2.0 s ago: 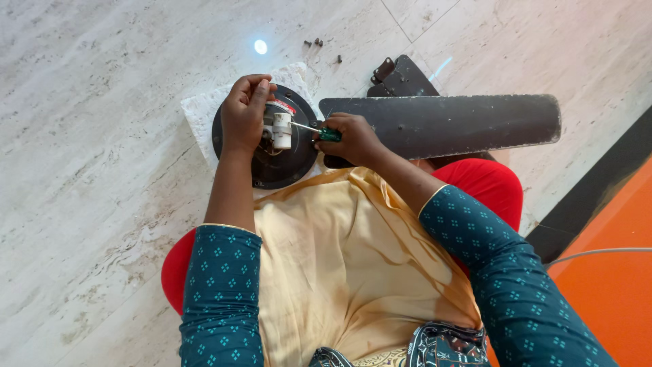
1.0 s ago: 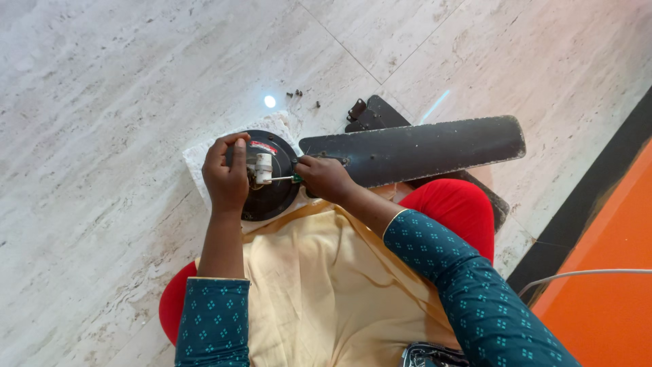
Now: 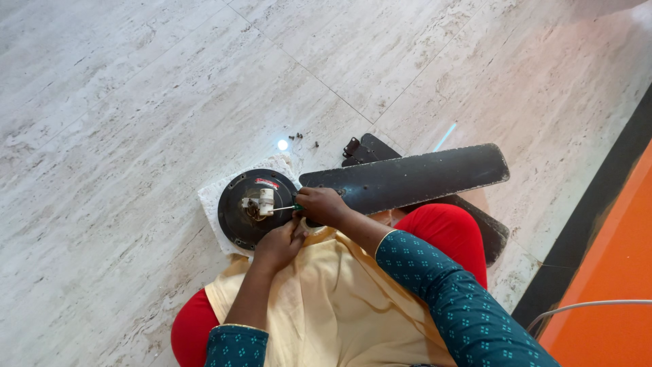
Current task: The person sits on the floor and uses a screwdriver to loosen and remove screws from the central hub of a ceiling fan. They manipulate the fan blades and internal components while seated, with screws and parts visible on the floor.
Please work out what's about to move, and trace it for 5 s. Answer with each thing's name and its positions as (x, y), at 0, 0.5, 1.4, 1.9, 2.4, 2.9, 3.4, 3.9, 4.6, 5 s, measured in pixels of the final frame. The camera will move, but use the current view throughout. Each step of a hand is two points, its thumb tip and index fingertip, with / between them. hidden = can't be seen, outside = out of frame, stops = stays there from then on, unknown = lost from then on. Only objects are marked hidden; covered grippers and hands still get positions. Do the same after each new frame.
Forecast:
left hand: (305, 231)/(299, 220) (307, 236)/(299, 213) (309, 235)/(299, 211) (308, 234)/(300, 214) (307, 232)/(300, 216) (306, 230)/(300, 218) (306, 229)/(300, 222) (305, 228)/(300, 219) (299, 225)/(295, 213) (295, 225)/(288, 209)

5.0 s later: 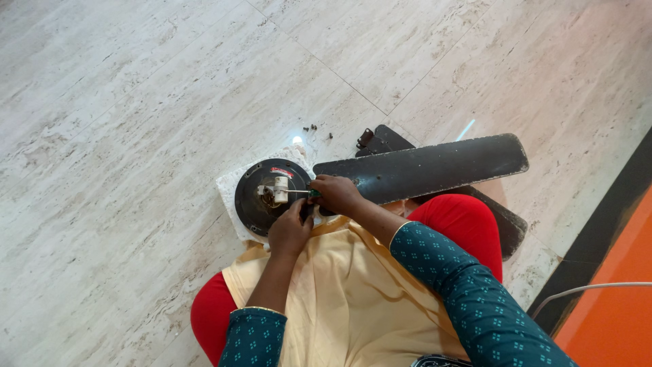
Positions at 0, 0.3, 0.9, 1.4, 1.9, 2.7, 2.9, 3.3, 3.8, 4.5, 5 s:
green-handled screwdriver: (310, 192) (309, 192) (310, 192) (308, 192) (309, 192) (327, 191) (341, 179) (352, 171) (350, 176) (350, 182) (346, 188)
left hand: (312, 216)/(305, 200) (313, 214)/(305, 198) (313, 211)/(305, 197) (308, 206)/(304, 196) (312, 200)/(307, 204) stops
right hand: (312, 201)/(314, 188) (313, 199)/(314, 188) (312, 199)/(312, 188) (315, 200)/(310, 190) (315, 199)/(314, 191) (330, 198)/(331, 189) (345, 188)/(348, 180) (352, 180)/(346, 166) (352, 184)/(345, 172) (355, 201)/(351, 177) (352, 207)/(346, 183)

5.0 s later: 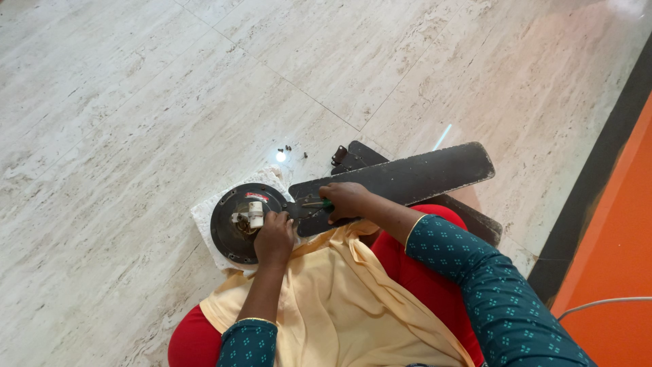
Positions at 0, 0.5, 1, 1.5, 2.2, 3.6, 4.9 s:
green-handled screwdriver: (325, 204) (324, 207) (321, 210) (321, 210) (321, 211) (321, 211) (315, 212)
right hand: (332, 223)/(325, 199) (331, 226)/(325, 203) (327, 234)/(323, 205) (321, 225)/(323, 206) (321, 224)/(323, 206) (319, 224)/(322, 207) (316, 229)/(319, 205)

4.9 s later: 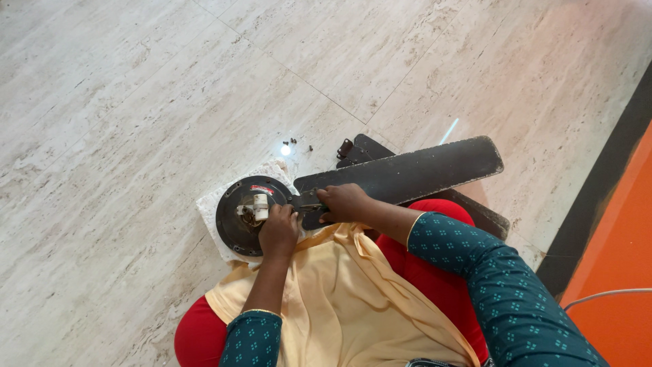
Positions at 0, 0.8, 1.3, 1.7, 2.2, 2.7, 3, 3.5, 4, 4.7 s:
green-handled screwdriver: (320, 206) (316, 208) (315, 208) (315, 208) (315, 208) (317, 203) (312, 200) (309, 192) (309, 193) (311, 198)
right hand: (321, 222)/(324, 199) (317, 235)/(320, 200) (318, 233)/(318, 200) (320, 234)/(318, 202) (320, 233)/(318, 203) (320, 211)/(317, 199) (323, 206)/(306, 195) (312, 197)/(307, 185) (315, 197)/(308, 187) (314, 203)/(308, 193)

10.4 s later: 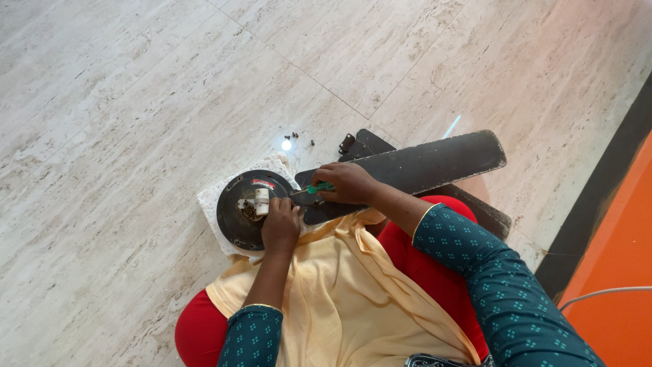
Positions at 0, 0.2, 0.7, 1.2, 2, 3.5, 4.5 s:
green-handled screwdriver: (310, 190) (309, 190) (311, 195) (309, 201) (308, 200) (324, 143) (330, 152)
right hand: (319, 194)/(316, 183) (319, 194)/(316, 184) (322, 197)/(313, 190) (318, 207)/(313, 196) (316, 206)/(311, 196) (335, 148)/(334, 141) (336, 153)/(337, 147)

